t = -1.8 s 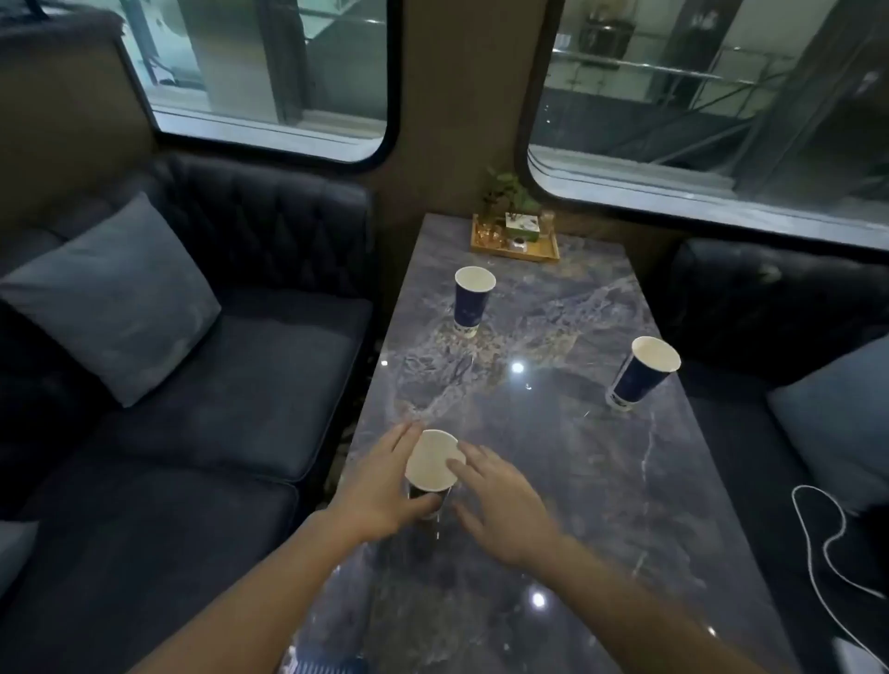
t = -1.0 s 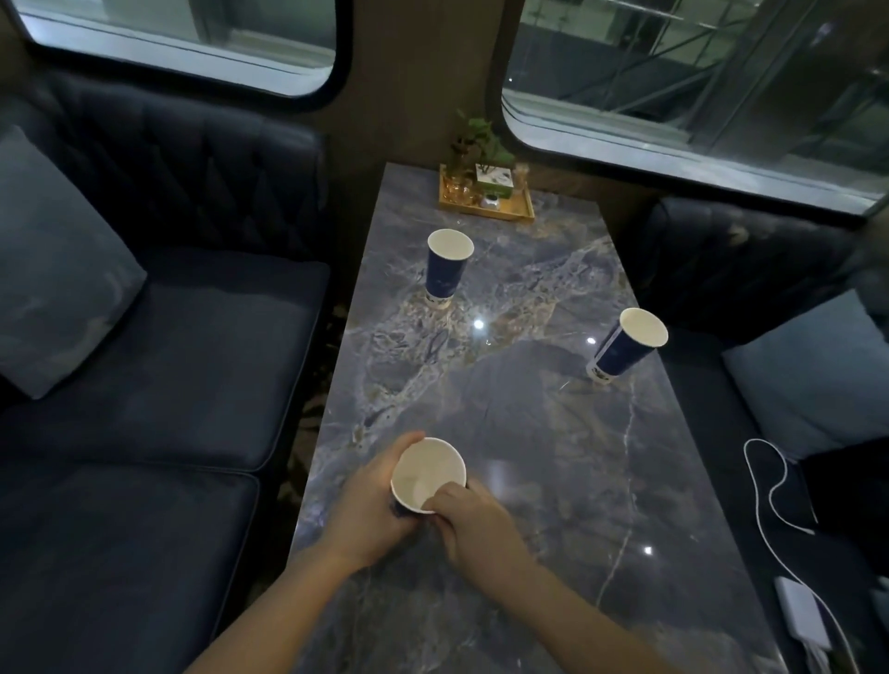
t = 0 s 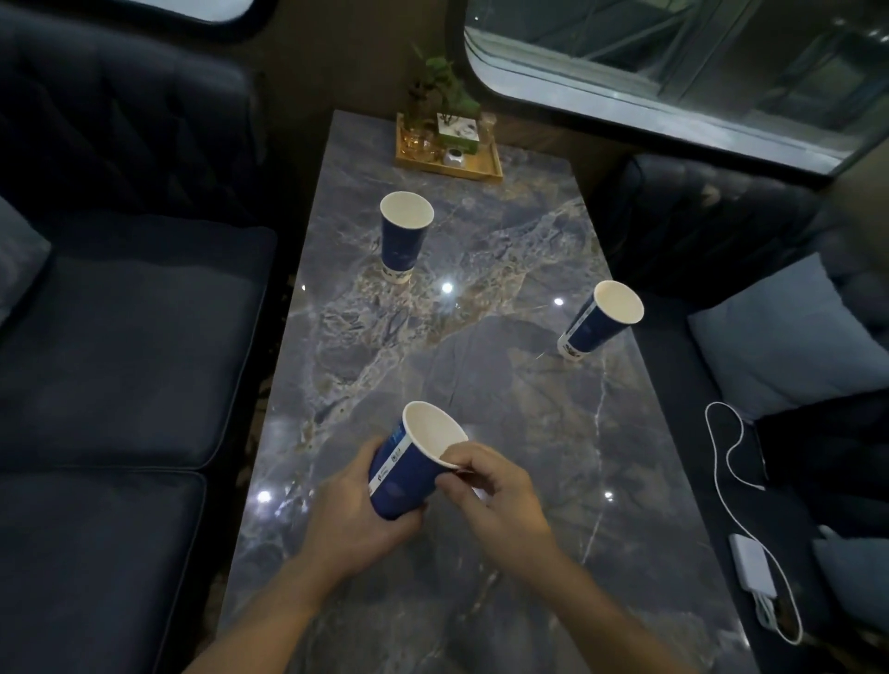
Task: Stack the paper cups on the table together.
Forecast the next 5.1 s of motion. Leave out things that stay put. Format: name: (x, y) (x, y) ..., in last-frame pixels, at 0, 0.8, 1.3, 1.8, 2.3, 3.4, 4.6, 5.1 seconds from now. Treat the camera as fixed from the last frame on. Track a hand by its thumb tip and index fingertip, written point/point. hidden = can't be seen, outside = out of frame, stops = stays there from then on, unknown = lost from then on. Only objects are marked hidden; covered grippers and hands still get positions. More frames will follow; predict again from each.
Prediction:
blue paper cup: (414, 460) (379, 423) (364, 427) (362, 443) (369, 470) (359, 463) (300, 410) (336, 441)
blue paper cup: (600, 320) (594, 317) (579, 322) (482, 338) (431, 392) (377, 418) (320, 386) (359, 406)
blue paper cup: (404, 232) (404, 232) (404, 232) (404, 232) (404, 232) (404, 232) (402, 233) (442, 262)
left hand: (420, 512)/(402, 451) (389, 468)/(369, 419) (378, 473)/(356, 427) (386, 490)/(350, 433) (392, 514)/(354, 447) (386, 498)/(357, 437) (324, 445)/(291, 406) (362, 488)/(324, 442)
right hand: (444, 476)/(438, 467) (592, 322)/(602, 304) (590, 329)/(585, 331) (522, 341)/(507, 337) (470, 380)/(454, 376) (363, 423)/(380, 451) (398, 235)/(398, 228) (453, 276)/(446, 258)

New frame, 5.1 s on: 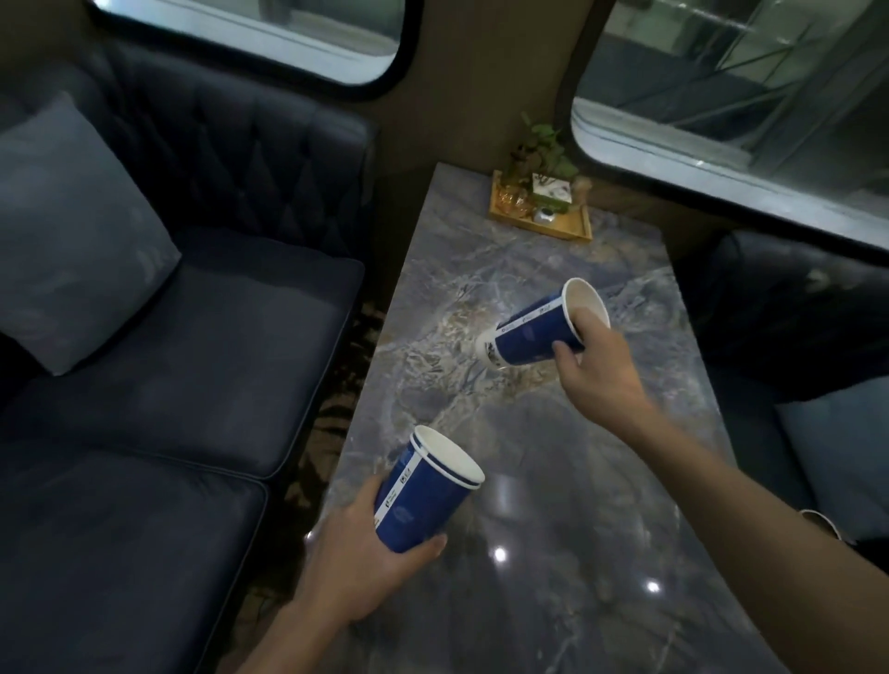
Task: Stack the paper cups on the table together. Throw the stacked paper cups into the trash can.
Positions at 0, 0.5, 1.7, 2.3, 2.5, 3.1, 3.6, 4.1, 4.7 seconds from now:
blue paper cup: (424, 493) (474, 566) outside outside outside outside outside hidden hidden
blue paper cup: (446, 459) (506, 533) outside outside outside outside outside hidden hidden
blue paper cup: (546, 327) (651, 457) outside outside outside outside outside hidden hidden
left hand: (445, 550)/(410, 491) (489, 650)/(459, 549) outside outside outside outside outside unknown
right hand: (560, 345)/(554, 326) (699, 482)/(700, 455) outside/(628, 666) outside outside outside unknown

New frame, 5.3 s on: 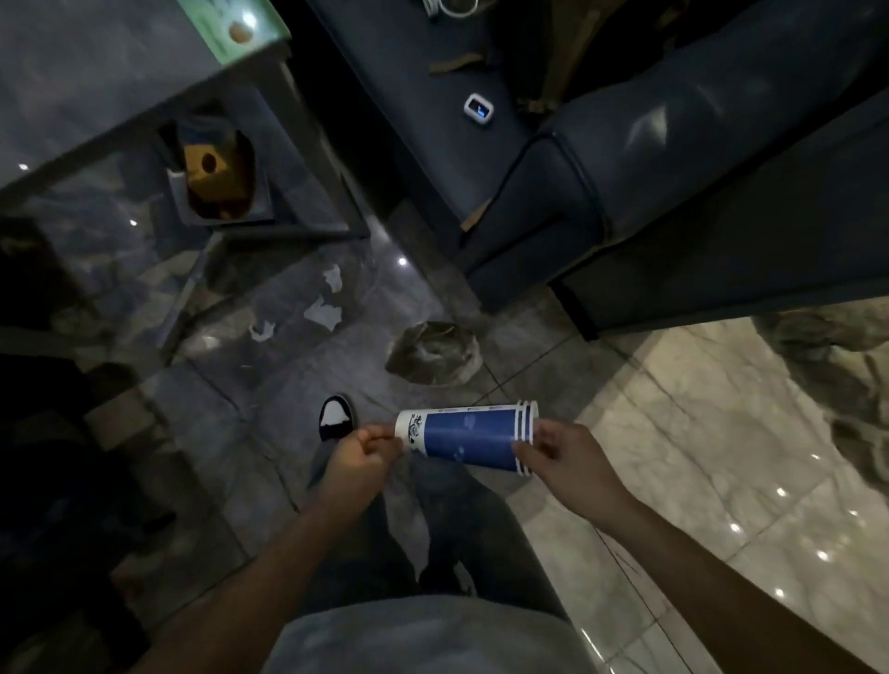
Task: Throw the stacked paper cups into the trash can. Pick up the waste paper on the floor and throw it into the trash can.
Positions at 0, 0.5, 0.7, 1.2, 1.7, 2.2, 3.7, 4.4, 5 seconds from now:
blue paper cup: (464, 435) (434, 367) (430, 361) (424, 347) (424, 344) hidden hidden hidden hidden
blue paper cup: (522, 435) (463, 366) (457, 361) (439, 344) (441, 342) hidden hidden hidden hidden
blue paper cup: (532, 434) (470, 366) (463, 360) (445, 342) (444, 341) hidden hidden hidden hidden
large crumpled white tissue: (322, 314) (322, 314) (322, 314) (322, 314) (322, 314) (322, 314) (322, 314) (322, 314) (304, 312)
left hand: (394, 449)/(400, 444) (398, 369)/(402, 364) (406, 364)/(406, 355) (389, 371)/(390, 355) (391, 370)/(390, 351) (323, 372)/(328, 369) (255, 330)/(251, 331) (283, 347)/(277, 343) (259, 328)/(271, 331)
right hand: (516, 443)/(518, 443) (457, 370)/(464, 380) (453, 361)/(455, 367) (436, 350)/(441, 355) (442, 356)/(437, 356) (384, 347)/(386, 354) (303, 312)/(307, 305) (329, 332)/(322, 324) (326, 329)/(308, 316)

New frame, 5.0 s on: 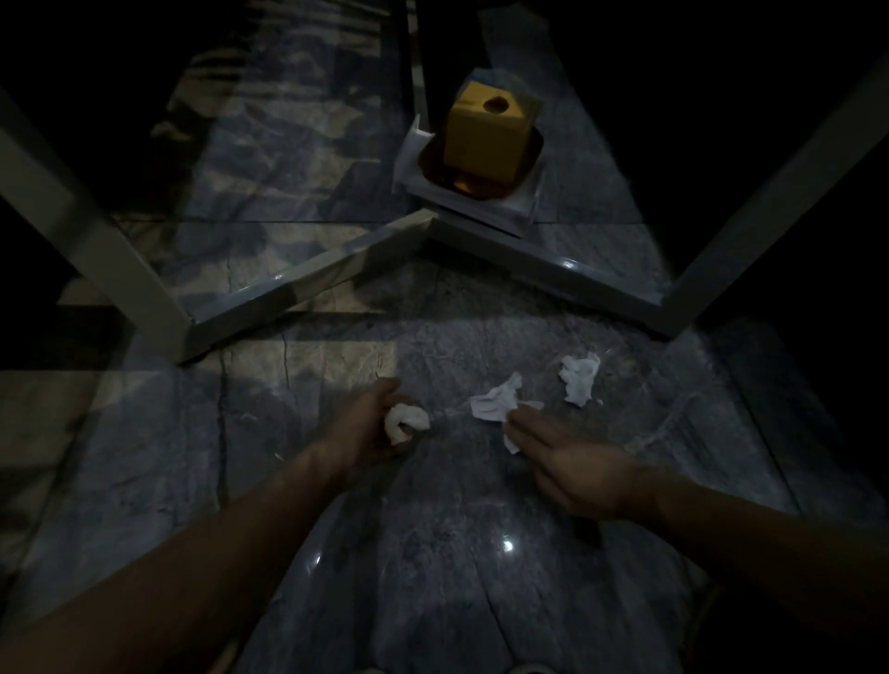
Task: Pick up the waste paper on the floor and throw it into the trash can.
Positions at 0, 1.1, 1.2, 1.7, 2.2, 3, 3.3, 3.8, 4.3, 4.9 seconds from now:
small crumpled white tissue: (406, 422) (409, 455) (413, 455) (424, 428) (428, 421) (433, 411) (444, 415) (452, 413) (504, 485) outside
large crumpled white tissue: (501, 404) (430, 441) (434, 439) (420, 442) (424, 435) (431, 425) (445, 428) (450, 426) (512, 521) outside
crumpled white tissue scrap: (579, 377) (579, 377) (579, 377) (579, 377) (579, 377) (579, 373) (583, 369) (579, 368) (695, 430) outside
left hand: (400, 382)/(419, 404) (441, 397)/(474, 434) (445, 406)/(470, 436) (434, 406)/(435, 425) (415, 385)/(407, 408) (437, 390)/(432, 411) (438, 378)/(467, 404) (463, 394)/(474, 397) (553, 485)/(589, 494) outside
right hand: (536, 469)/(510, 416) (470, 500)/(438, 460) (473, 501)/(438, 459) (486, 493)/(448, 453) (553, 435)/(537, 398) (555, 414)/(563, 372) (559, 413)/(576, 369) (557, 409)/(574, 372) (692, 532)/(687, 448) unknown

